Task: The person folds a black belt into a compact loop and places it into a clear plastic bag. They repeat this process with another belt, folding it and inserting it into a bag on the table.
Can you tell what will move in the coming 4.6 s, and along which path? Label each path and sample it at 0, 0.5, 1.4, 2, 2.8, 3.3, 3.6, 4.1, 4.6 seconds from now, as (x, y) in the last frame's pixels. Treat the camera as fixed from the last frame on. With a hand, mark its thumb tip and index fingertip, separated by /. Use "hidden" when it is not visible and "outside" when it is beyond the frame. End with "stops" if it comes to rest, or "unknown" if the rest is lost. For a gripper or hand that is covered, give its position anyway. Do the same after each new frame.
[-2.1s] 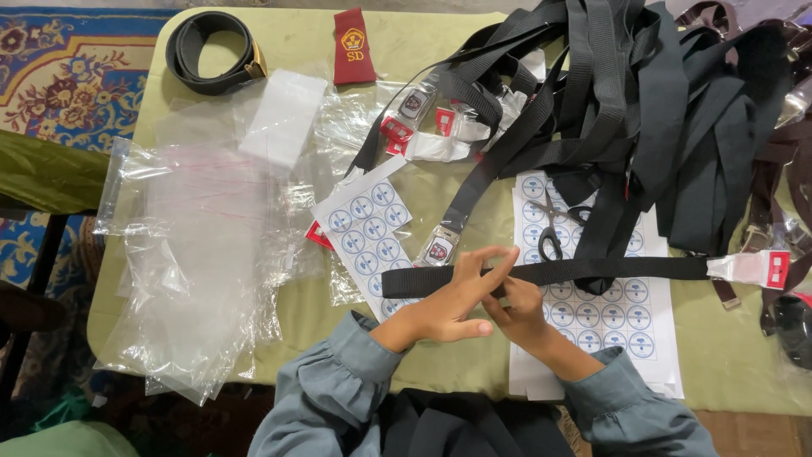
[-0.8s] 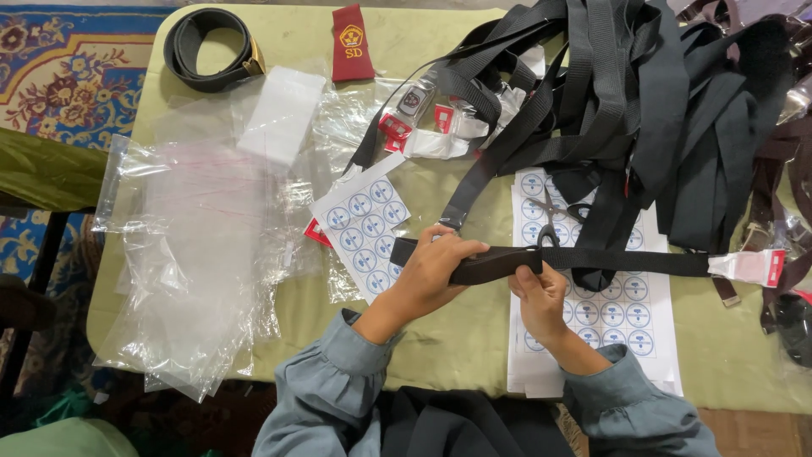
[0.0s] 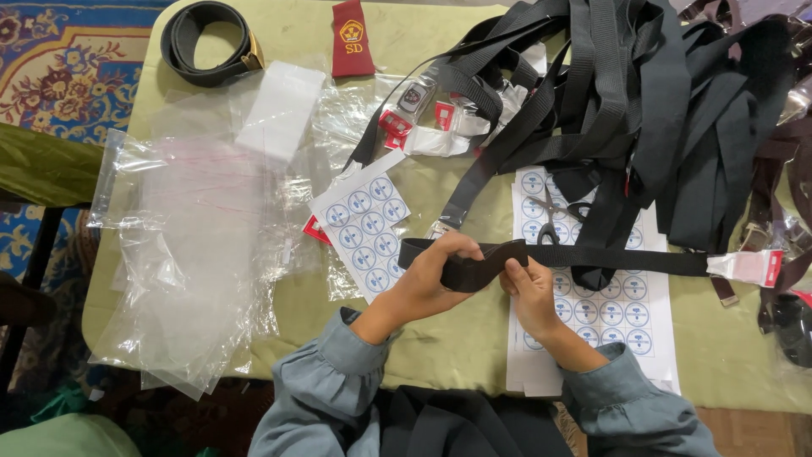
black belt with silver buckle and red tag: (533, 258) (524, 255) (525, 255) (525, 255) (520, 256) (510, 253) stops
left hand: (485, 287)/(480, 249) (489, 308)/(484, 267) (504, 319)/(494, 325) (518, 351)/(499, 354) (509, 345)/(516, 329) (466, 250)/(483, 270) (464, 245)/(473, 263) (463, 254)/(474, 268) (413, 237)/(463, 240)
right hand: (512, 258)/(504, 277) (494, 267)/(495, 293) (474, 290)/(465, 281) (475, 311)/(457, 297) (485, 283)/(493, 296) (477, 296)/(476, 292) (480, 287)/(473, 291) (476, 279)/(471, 288) (475, 279)/(472, 294)

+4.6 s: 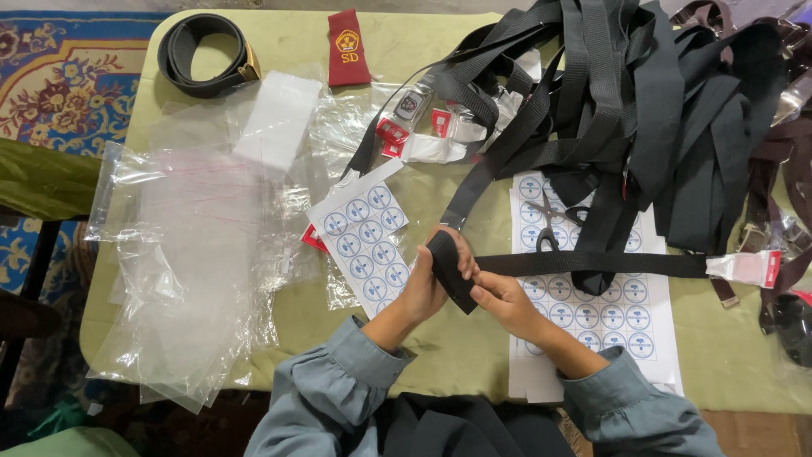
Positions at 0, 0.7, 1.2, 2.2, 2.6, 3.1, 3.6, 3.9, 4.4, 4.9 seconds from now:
black belt with silver buckle and red tag: (510, 264) (504, 265) (504, 279) (507, 270) (489, 279) (485, 275) (483, 273) (475, 271) (494, 270) (486, 267)
left hand: (412, 245)/(462, 247) (448, 240)/(445, 223) (472, 264)/(482, 251) (475, 266)/(473, 236) (460, 242)/(450, 217) (470, 250)/(466, 220) (460, 244)/(461, 219) (449, 235)/(457, 217) (491, 303)/(491, 249) (475, 294)/(482, 240)
right hand: (474, 286)/(472, 301) (457, 310)/(468, 290) (492, 275)/(492, 268) (500, 272)/(504, 254) (481, 281)/(481, 268) (480, 277)/(477, 270) (475, 278)/(474, 264) (479, 276)/(479, 273) (485, 288)/(496, 276) (487, 280)/(478, 275)

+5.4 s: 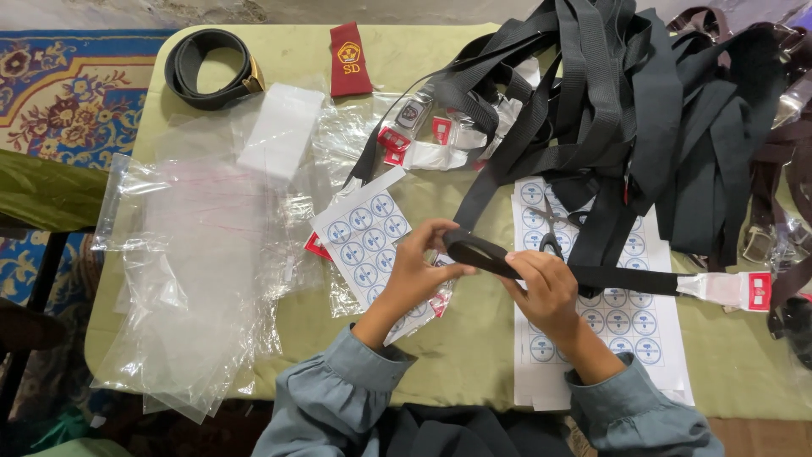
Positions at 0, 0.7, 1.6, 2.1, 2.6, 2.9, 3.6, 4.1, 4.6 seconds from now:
black belt with silver buckle and red tag: (497, 260) (464, 265) (490, 278) (488, 281) (488, 257) (478, 253) (472, 258) (478, 260) (484, 267)
left hand: (475, 272)/(458, 226) (457, 241)/(458, 233) (504, 327)/(505, 283) (491, 325)/(503, 286) (486, 271)/(486, 246) (476, 263)/(488, 241) (486, 282)/(475, 242) (493, 300)/(484, 254) (494, 316)/(498, 265)
right hand: (496, 269)/(506, 254) (487, 273)/(484, 266) (500, 274)/(499, 265) (505, 277)/(500, 280) (485, 284)/(499, 272) (475, 287)/(476, 282) (498, 273)/(495, 277) (496, 275)/(493, 281) (491, 279)/(495, 273)

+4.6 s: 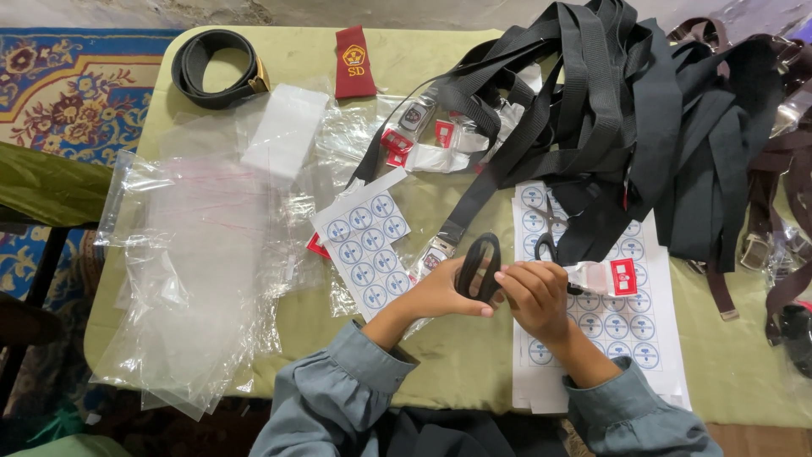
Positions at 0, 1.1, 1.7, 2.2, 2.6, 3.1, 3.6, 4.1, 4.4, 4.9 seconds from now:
black belt with silver buckle and red tag: (485, 269) (486, 283) (487, 276) (467, 262) (461, 262) (469, 266) (481, 280) (479, 284) (477, 287) (508, 251)
left hand: (494, 318)/(498, 267) (461, 318)/(479, 302) (464, 292)/(491, 272) (462, 252)/(484, 250) (450, 244)/(464, 235) (474, 266)/(478, 246) (490, 320)/(488, 290) (490, 302)/(492, 307) (472, 272)/(485, 311) (479, 265)/(490, 268)
right hand: (491, 281)/(495, 275) (501, 301)/(501, 259) (499, 301)/(509, 269) (482, 292)/(479, 280) (470, 298)/(464, 288) (491, 279)/(484, 273) (499, 292)/(507, 295) (526, 285)/(503, 294) (512, 271)/(488, 266) (545, 255)/(531, 224)

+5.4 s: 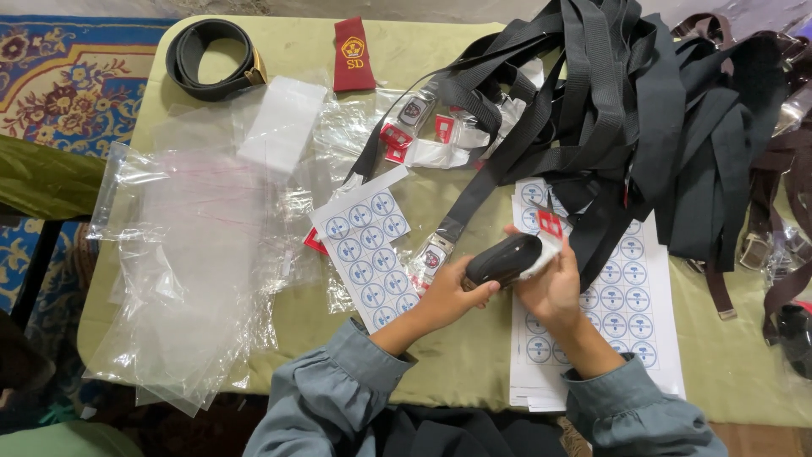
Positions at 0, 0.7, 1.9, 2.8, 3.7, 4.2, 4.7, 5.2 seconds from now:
black belt with silver buckle and red tag: (510, 259) (517, 260) (506, 259) (504, 260) (522, 266) (541, 258) (539, 283) (592, 279)
clear plastic bag: hidden hidden (259, 228) (342, 247) (458, 209) (452, 211) (448, 208) (462, 174)
left hand: (500, 284)/(490, 275) (491, 291)/(475, 237) (276, 276)/(263, 273) (342, 269)/(292, 254) (438, 238)/(438, 218) (434, 241)/(443, 218) (434, 249)/(448, 227) (435, 252)/(489, 251)
right hand: (561, 248)/(526, 221) (533, 237)/(531, 233) (524, 241)/(520, 234) (522, 242)/(513, 220) (534, 245)/(509, 228) (538, 246)/(518, 229) (511, 255)/(509, 233) (536, 261)/(513, 229)

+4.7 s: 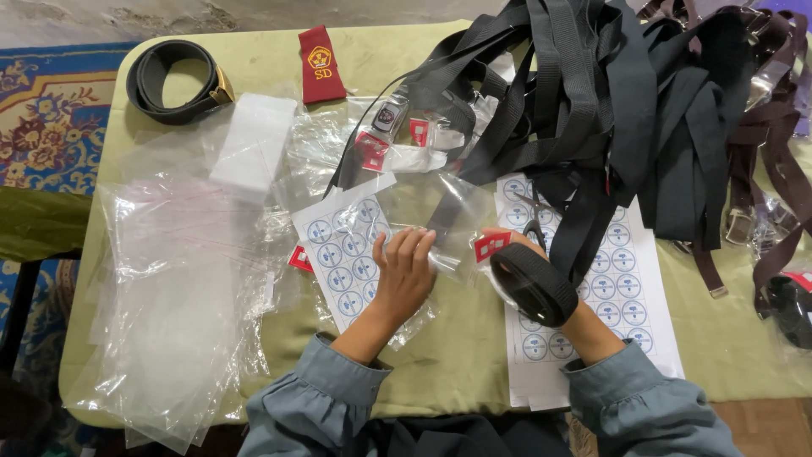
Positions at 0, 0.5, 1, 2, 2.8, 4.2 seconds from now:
black belt with silver buckle and red tag: (530, 281) (583, 271) (497, 315) (521, 289) (494, 269) (453, 256)
clear plastic bag: (431, 213) (443, 177) (449, 196) (427, 226) (433, 227) (417, 219)
left hand: (421, 256)/(433, 233) (422, 259)/(476, 254) (464, 327)/(450, 234) (423, 276)/(424, 216) (424, 273)/(437, 224) (457, 283)/(428, 216)
right hand: (500, 254)/(496, 232) (526, 258)/(500, 227) (493, 288)/(479, 261) (492, 272)/(485, 243) (497, 247)/(511, 237) (481, 275)/(479, 252)

